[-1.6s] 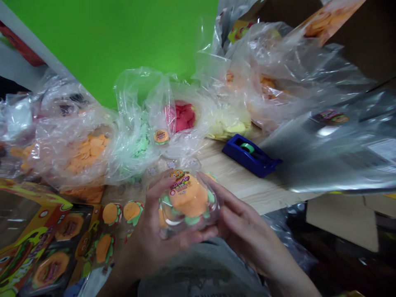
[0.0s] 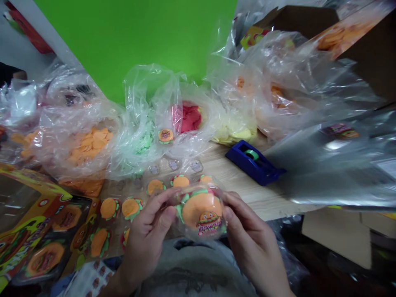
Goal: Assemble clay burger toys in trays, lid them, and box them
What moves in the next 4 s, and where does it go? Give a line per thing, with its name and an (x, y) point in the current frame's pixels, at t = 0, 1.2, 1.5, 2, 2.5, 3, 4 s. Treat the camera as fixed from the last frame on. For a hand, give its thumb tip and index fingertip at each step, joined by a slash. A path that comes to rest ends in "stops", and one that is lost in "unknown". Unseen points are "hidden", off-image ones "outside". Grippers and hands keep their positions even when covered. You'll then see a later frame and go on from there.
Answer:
clay burger in clear clamshell: (201, 212) (202, 219) (201, 216) (198, 218) (202, 231) (185, 232) (184, 266)
left hand: (168, 208)/(175, 191) (176, 209)/(175, 196) (171, 206)/(168, 194) (172, 210)/(174, 196) (180, 226)/(189, 213) (170, 211)/(179, 215) (181, 242)/(188, 250)
right hand: (222, 207)/(211, 193) (224, 216)/(215, 199) (220, 212)/(214, 192) (218, 213)/(210, 202) (222, 217)/(209, 210) (203, 230)/(196, 229) (198, 267)/(200, 260)

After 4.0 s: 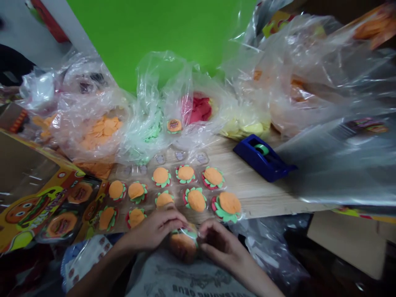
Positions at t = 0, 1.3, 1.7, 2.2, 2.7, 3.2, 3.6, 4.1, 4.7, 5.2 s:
clay burger in clear clamshell: (184, 243) (196, 234) (197, 223) (191, 229) (194, 244) (192, 243) (217, 211) (234, 159) stops
clay burger in clear clamshell: (228, 205) (228, 205) (228, 205) (228, 205) (228, 205) (228, 205) (228, 205) (228, 205) (231, 212) (255, 209)
left hand: (182, 222)/(189, 230) (182, 209)/(185, 215) (174, 217)/(180, 204) (181, 210)/(188, 212) (190, 224)/(189, 231) (186, 223)/(182, 230) (197, 196)/(198, 200) (206, 155)/(211, 155) (208, 143)/(210, 144) (221, 165)/(226, 155)
right hand: (197, 245)/(199, 240) (209, 222)/(209, 234) (223, 217)/(216, 218) (203, 222)/(195, 215) (195, 226)/(197, 235) (191, 226)/(193, 234) (229, 193)/(226, 197) (248, 174)/(246, 175) (235, 197)/(235, 200) (270, 202)/(267, 207)

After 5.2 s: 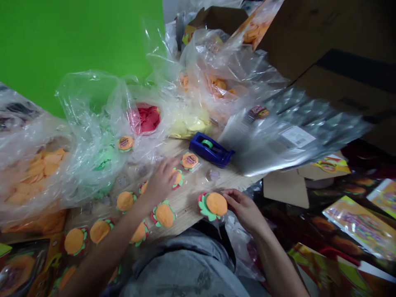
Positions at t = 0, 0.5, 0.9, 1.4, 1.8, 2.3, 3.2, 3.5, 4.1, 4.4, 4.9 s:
clay burger in clear clamshell: (214, 205) (206, 210) (197, 213) (191, 218) (180, 226) (177, 246) (153, 227) (147, 234) (147, 233) (147, 230) (148, 223)
left hand: (177, 173)/(180, 161) (198, 229)/(183, 186) (190, 232)/(181, 190) (203, 248)/(178, 191) (193, 253)/(196, 216) outside/(128, 191) (139, 229)/(144, 185) (130, 232)/(139, 207) (128, 276)/(142, 211) (144, 296)/(157, 224) (159, 252)/(143, 200)
right hand: (222, 193)/(224, 196) (220, 186)/(205, 186) (212, 186)/(188, 186) (209, 191)/(185, 191) (201, 194)/(176, 192) (195, 271)/(175, 203) (179, 192)/(159, 193) (176, 199)/(158, 198) (179, 190)/(152, 200) (179, 197)/(151, 192) (172, 216)/(160, 186)

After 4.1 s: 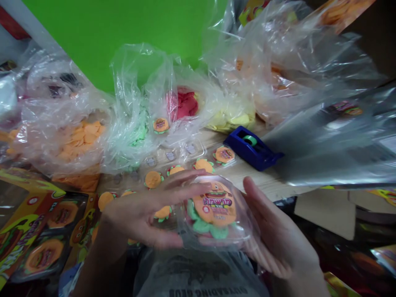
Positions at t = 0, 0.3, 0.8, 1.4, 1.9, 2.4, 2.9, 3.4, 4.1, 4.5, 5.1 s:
clay burger in clear clamshell: hidden hidden hidden hidden (189, 224) (192, 234) (189, 236) (196, 262) (207, 267) (201, 245) (202, 260)
left hand: (180, 244)/(213, 186) (198, 267)/(221, 204) (206, 232)/(205, 177) (175, 192)/(181, 187) (189, 210)/(195, 218) (180, 222)/(183, 228) (185, 213)/(188, 212) (195, 231)/(197, 235) (199, 228)/(199, 236) (187, 217)/(190, 220) (191, 233)/(188, 238)
right hand: (247, 176)/(207, 180) (255, 181)/(209, 172) (244, 200)/(218, 168) (224, 202)/(215, 194) (202, 232)/(204, 233) (203, 250)/(208, 247) (210, 229)/(212, 235) (204, 233)/(202, 234) (211, 238)/(210, 244) (214, 225)/(211, 227) (214, 234)/(212, 239)

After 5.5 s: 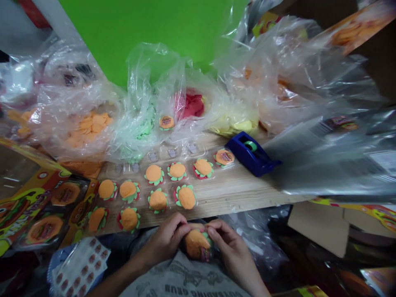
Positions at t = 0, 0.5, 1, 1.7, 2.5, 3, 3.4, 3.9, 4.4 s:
clay burger in clear clamshell: (198, 243) (229, 205) (246, 179) stops
clay burger in clear clamshell: (203, 168) (203, 168) (203, 168) (203, 168) (213, 168) (214, 172) (197, 185) (204, 189) (199, 184)
left hand: (187, 225)/(185, 232) (201, 195)/(202, 198) (192, 141)/(198, 136) (235, 93)/(237, 67) (211, 144)/(215, 144) (220, 191)/(220, 142) (177, 163)/(162, 122) (220, 206)/(224, 166) (204, 200)/(198, 156)
right hand: (208, 227)/(207, 233) (239, 197)/(235, 202) (226, 181)/(218, 178) (260, 86)/(237, 80) (237, 172)/(225, 166) (243, 167)/(224, 156) (223, 174)/(204, 163) (222, 177)/(209, 168) (216, 175)/(206, 164)

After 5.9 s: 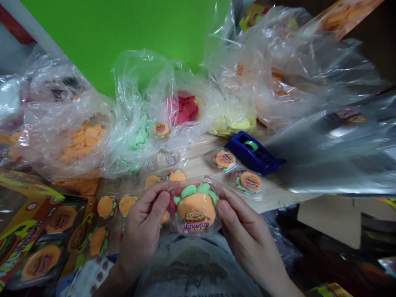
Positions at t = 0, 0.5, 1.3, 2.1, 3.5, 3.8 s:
clay burger in clear clamshell: (195, 209) (200, 232) (186, 228) (184, 227) (196, 241) (193, 255)
left hand: (166, 192)/(174, 185) (170, 213)/(182, 210) (177, 203)/(187, 209) (157, 212)/(167, 209) (183, 223)/(185, 231) (182, 235)/(185, 246)
right hand: (219, 201)/(206, 182) (226, 226)/(215, 209) (202, 223)/(193, 215) (210, 235)/(208, 230) (210, 236)/(208, 234) (208, 248)/(206, 249)

